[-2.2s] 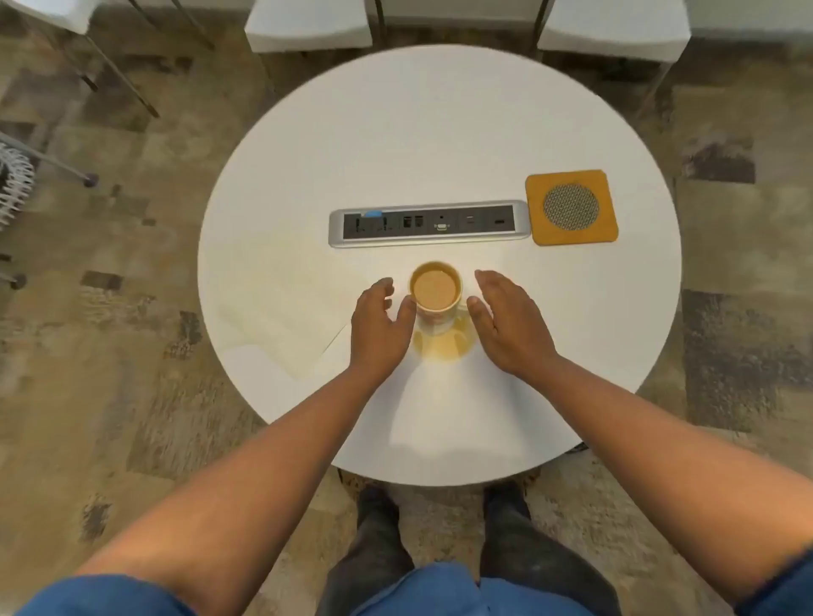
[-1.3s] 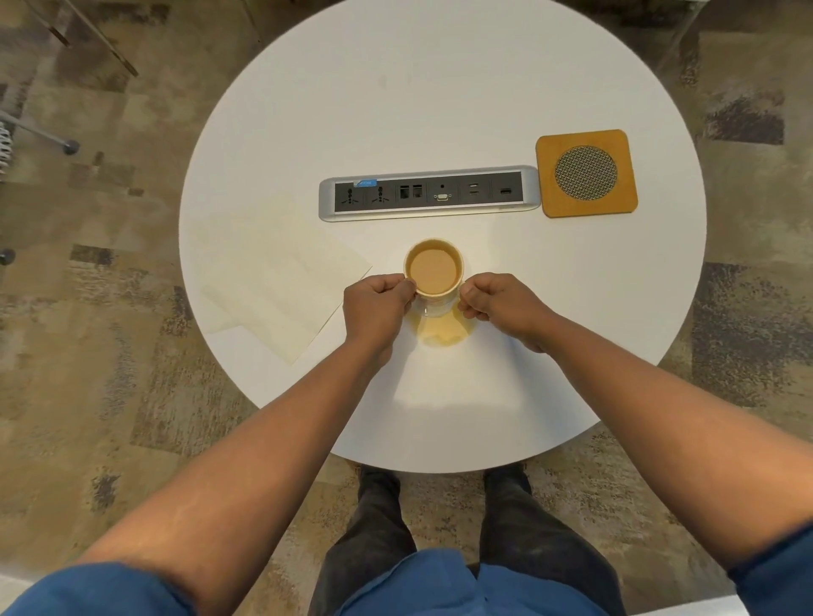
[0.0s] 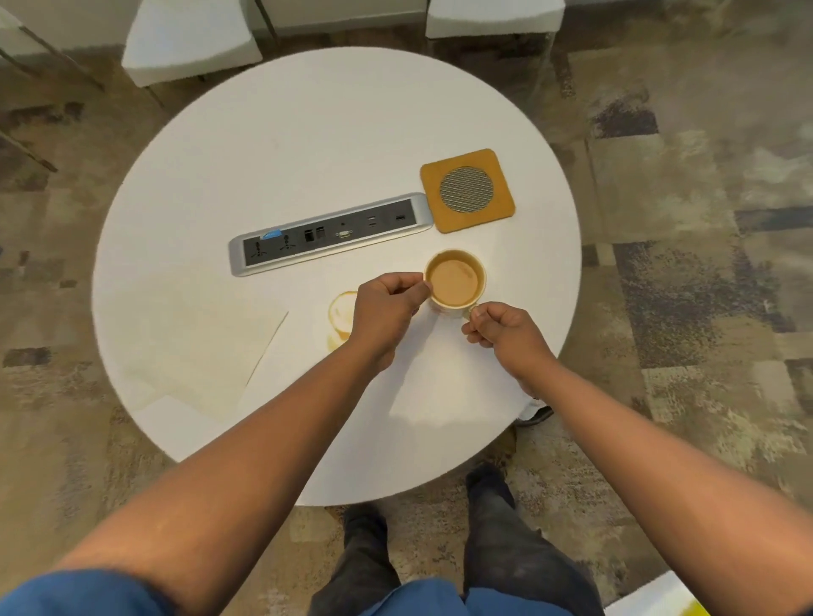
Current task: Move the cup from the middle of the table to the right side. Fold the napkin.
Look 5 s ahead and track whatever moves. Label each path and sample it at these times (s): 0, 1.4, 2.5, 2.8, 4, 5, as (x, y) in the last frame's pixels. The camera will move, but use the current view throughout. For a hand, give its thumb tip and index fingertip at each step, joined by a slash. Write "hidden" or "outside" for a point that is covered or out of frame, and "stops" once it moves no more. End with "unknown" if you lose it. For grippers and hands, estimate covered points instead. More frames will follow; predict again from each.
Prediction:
mug with red hearts: (453, 282) (524, 278) stops
white paper napkin: (203, 345) (203, 345) (203, 345) (197, 333) (237, 327) (325, 340)
left hand: (426, 287)/(424, 282) (500, 274)/(492, 266) (234, 397)/(217, 372) (223, 394)/(225, 383) (139, 297)/(170, 301) (266, 361)/(268, 341)
right hand: (476, 313)/(467, 319) (542, 302)/(547, 311) (269, 382)/(254, 353) (268, 380)/(252, 352) (278, 325)/(272, 307) (381, 314)/(369, 301)

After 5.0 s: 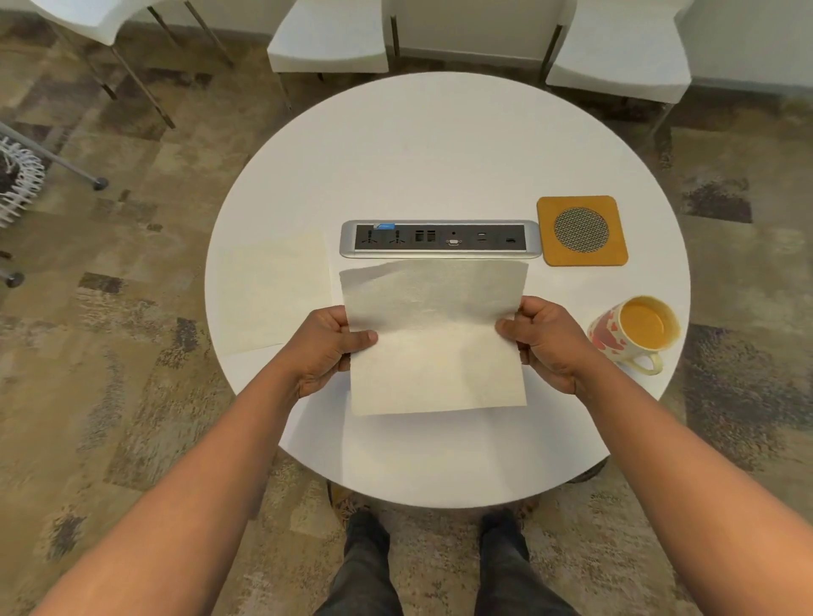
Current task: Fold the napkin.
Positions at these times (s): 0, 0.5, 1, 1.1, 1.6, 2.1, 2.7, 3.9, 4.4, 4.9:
white paper napkin: (436, 335) (441, 356) (438, 372) (438, 387) (440, 382) (436, 362) (440, 368) (447, 370) (444, 380) (453, 376)
left hand: (375, 341)/(382, 322) (363, 336)/(380, 340) (388, 368)/(407, 321) (432, 374)/(438, 345) (451, 355)/(453, 348) (438, 318)/(433, 319) (445, 348)/(435, 307) (423, 345)/(437, 312) (420, 356)/(444, 312) (430, 348)/(421, 329)
right hand: (497, 325)/(488, 310) (507, 318)/(497, 323) (487, 343)/(483, 311) (480, 345)/(471, 314) (493, 305)/(492, 292) (478, 349)/(458, 325) (476, 336)/(461, 322) (485, 343)/(476, 323) (481, 351)/(471, 330) (490, 350)/(480, 328)

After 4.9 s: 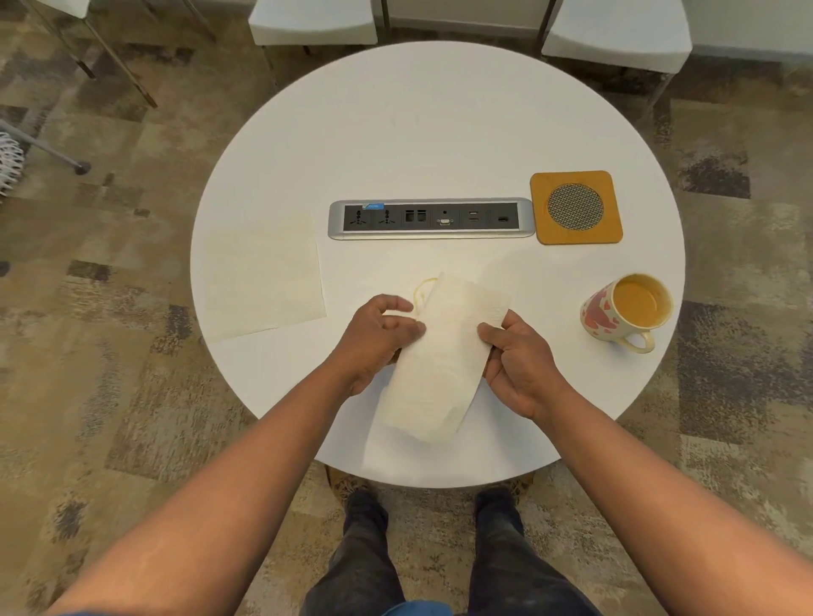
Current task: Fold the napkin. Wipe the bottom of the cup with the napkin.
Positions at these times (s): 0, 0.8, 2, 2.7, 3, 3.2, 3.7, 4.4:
white paper napkin: (443, 358) (464, 346) (477, 337) (507, 325) (520, 299) (510, 290) (503, 281) (608, 271)
left hand: (419, 330)/(410, 312) (417, 366)/(432, 342) (402, 354)/(417, 339) (473, 373)/(489, 372) (421, 340)/(431, 330) (374, 329)/(382, 313) (376, 329)/(380, 309) (514, 285)/(517, 262)
right hand: (480, 331)/(471, 309) (499, 317)/(493, 294) (522, 340)/(534, 315) (484, 344)/(502, 324) (507, 328)/(501, 308) (505, 318)/(497, 298) (498, 301)/(485, 293) (632, 277)/(642, 270)

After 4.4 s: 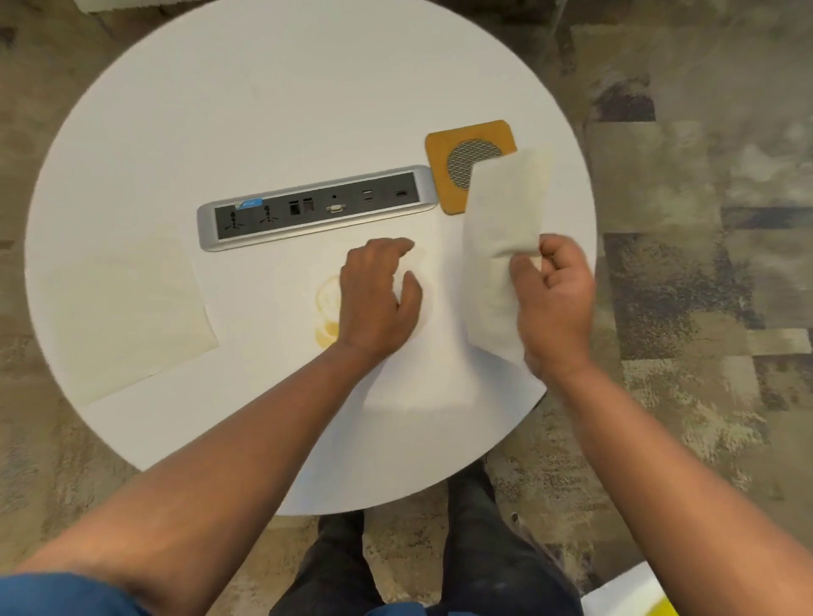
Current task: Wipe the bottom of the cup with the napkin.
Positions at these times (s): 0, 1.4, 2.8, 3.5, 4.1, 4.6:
mug with red hearts: hidden (542, 269) (572, 257) (569, 270) (568, 273) (557, 269)
white paper napkin: (503, 248) (602, 292) (572, 300) (569, 323) (565, 325) (546, 336)
left hand: (413, 276)/(413, 247) (570, 298)/(587, 315) (566, 297)/(576, 331) (565, 303)/(570, 343) (564, 310)/(568, 339) (546, 294)/(550, 332)
right hand: (529, 250)/(537, 242) (612, 305)/(607, 276) (603, 272)/(550, 259) (601, 270)/(560, 259) (595, 270)/(538, 263) (593, 268)/(538, 260)

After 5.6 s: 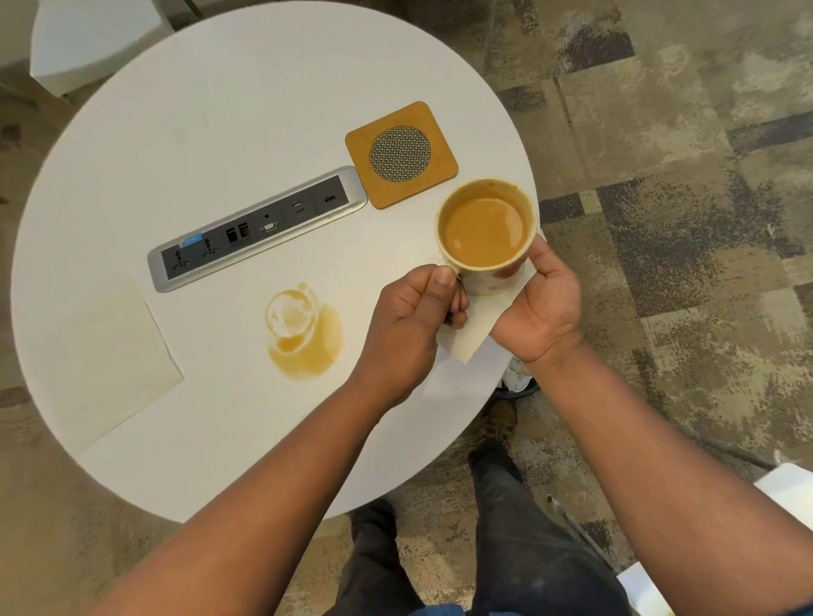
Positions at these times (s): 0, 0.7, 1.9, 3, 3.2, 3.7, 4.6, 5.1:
mug with red hearts: (485, 236) (429, 229) (397, 230) (382, 242) (381, 240) (387, 242) (392, 237) (396, 236)
white paper napkin: (483, 311) (518, 257) (492, 223) (489, 261) (509, 230) (497, 230) (455, 309) (459, 229)
left hand: (445, 270)/(460, 309) (393, 262)/(412, 298) (365, 265)/(388, 297) (354, 275)/(374, 308) (353, 275)/(372, 307) (361, 277)/(380, 309) (366, 271)/(383, 302) (367, 269)/(386, 300)
right hand: (520, 234)/(468, 228) (559, 227)/(516, 215) (530, 229)/(509, 218) (508, 258)/(497, 237) (533, 234)/(515, 199) (517, 253)/(514, 229) (488, 294)/(466, 292) (488, 239)/(469, 226)

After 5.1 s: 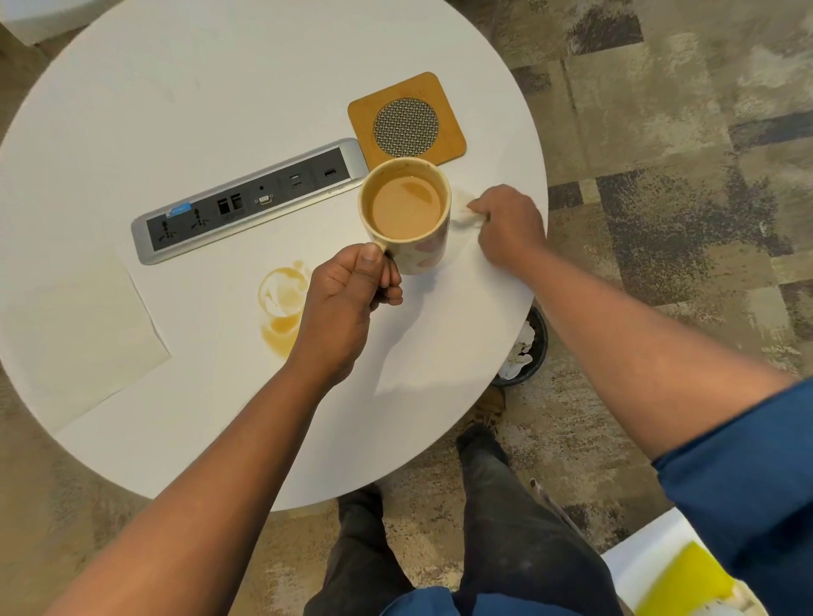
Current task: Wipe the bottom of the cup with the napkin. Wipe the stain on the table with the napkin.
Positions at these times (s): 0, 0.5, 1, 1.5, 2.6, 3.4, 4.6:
mug with red hearts: (406, 213) (410, 207) (413, 205) (437, 207) (470, 217) (468, 224) (468, 224)
white paper napkin: (465, 211) (463, 315) (486, 244) (481, 299) (522, 278) (419, 314) (246, 298)
left hand: (374, 248)/(395, 282) (380, 244)/(398, 279) (381, 241)/(400, 276) (409, 238)/(426, 270) (451, 250)/(467, 274) (321, 294)/(330, 285) (220, 353)/(216, 326)
right hand: (495, 223)/(475, 209) (499, 287)/(469, 301) (521, 258)/(496, 240) (491, 309)/(476, 294) (521, 295)/(520, 274) (433, 332)/(419, 326) (273, 295)/(264, 296)

